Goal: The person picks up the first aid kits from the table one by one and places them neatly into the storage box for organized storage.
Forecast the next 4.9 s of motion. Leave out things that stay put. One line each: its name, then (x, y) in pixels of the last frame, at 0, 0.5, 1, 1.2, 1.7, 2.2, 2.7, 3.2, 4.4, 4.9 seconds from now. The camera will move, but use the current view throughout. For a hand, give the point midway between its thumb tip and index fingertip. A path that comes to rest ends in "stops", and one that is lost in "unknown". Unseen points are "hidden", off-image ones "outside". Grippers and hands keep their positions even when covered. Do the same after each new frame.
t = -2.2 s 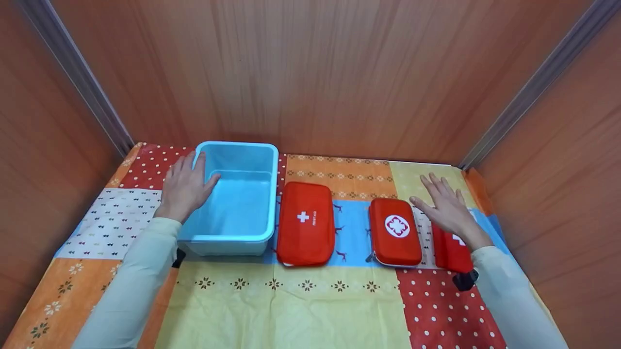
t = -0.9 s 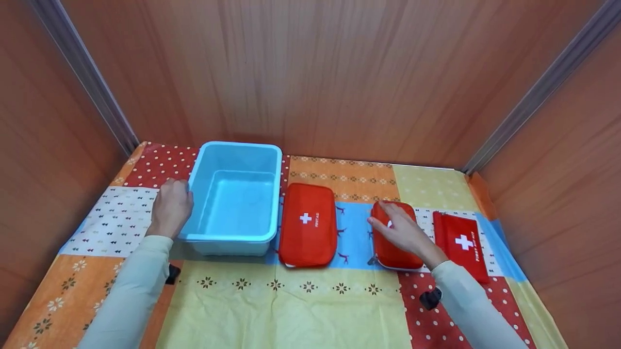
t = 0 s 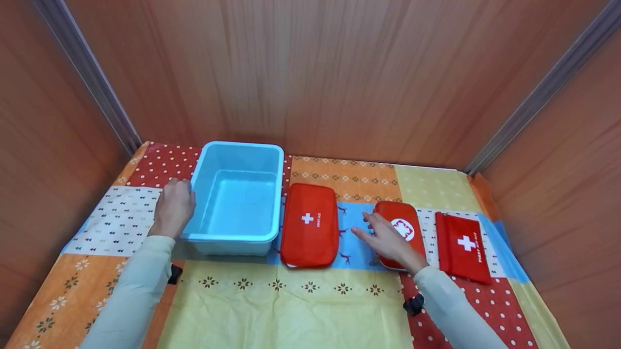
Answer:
right hand: (354, 222) (344, 229) (340, 236) (338, 237) (336, 240) (333, 241) (331, 241) stops

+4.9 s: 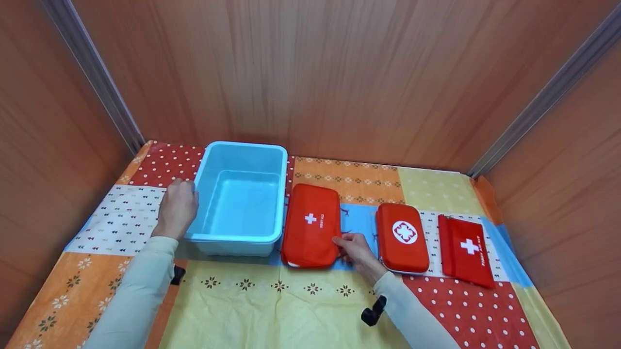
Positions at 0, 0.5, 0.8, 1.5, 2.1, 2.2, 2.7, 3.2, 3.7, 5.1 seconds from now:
large red first aid pouch with white cross: (312, 226) (314, 226) (316, 223) (323, 211) (328, 200) (329, 197) (334, 183) (331, 176) (318, 174) (262, 175)
right hand: (330, 240) (332, 238) (335, 235) (341, 223) (348, 210) (350, 208) (355, 195) (354, 187) (342, 184) (285, 179)

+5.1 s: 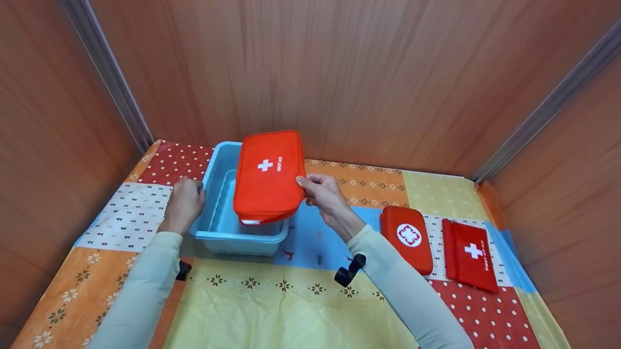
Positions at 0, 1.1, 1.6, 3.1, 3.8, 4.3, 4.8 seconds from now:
large red first aid pouch with white cross: (270, 175) (251, 188) (246, 195) (253, 205) stops
right hand: (292, 180) (270, 183) (264, 189) (268, 185) (285, 186) (298, 188) (317, 192)

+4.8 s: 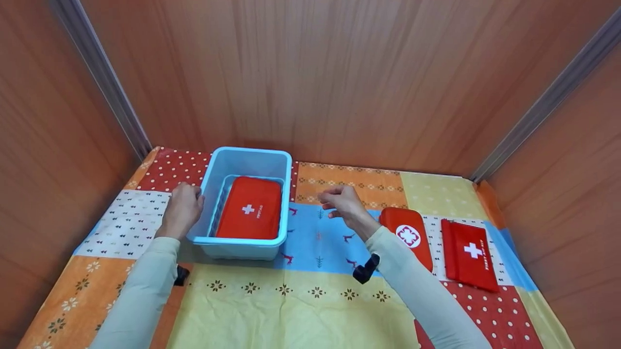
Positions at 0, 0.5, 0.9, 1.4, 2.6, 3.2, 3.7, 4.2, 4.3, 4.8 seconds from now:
right hand: (315, 195) (341, 201) (366, 204) (388, 213) (426, 235) (425, 244) (422, 250) stops

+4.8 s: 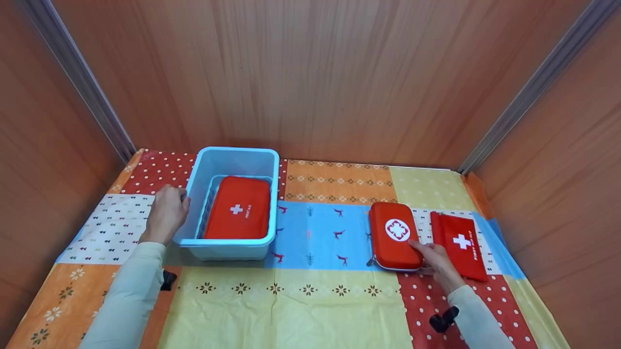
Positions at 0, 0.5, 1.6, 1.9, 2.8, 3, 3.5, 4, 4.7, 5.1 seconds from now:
red hard first aid case with round emblem: (396, 237) (395, 236) (395, 234) (393, 230) (395, 210) (394, 207) (395, 200) (394, 193) (381, 183) (374, 180)
right hand: (413, 247) (414, 245) (413, 241) (412, 237) (414, 219) (415, 216) (416, 209) (415, 202) (404, 191) (396, 187)

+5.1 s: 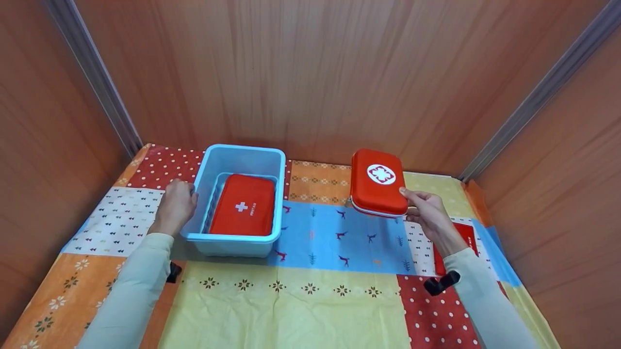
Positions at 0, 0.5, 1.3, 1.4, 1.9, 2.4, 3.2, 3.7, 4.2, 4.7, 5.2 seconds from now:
red hard first aid case with round emblem: (378, 182) (368, 178) (350, 172) (348, 171) (336, 169) (321, 169) (300, 172) (287, 175) (278, 179) (270, 185) (263, 191)
right hand: (400, 190) (390, 186) (372, 179) (369, 177) (356, 174) (341, 173) (320, 175) (305, 176) (295, 180) (286, 184) (277, 188)

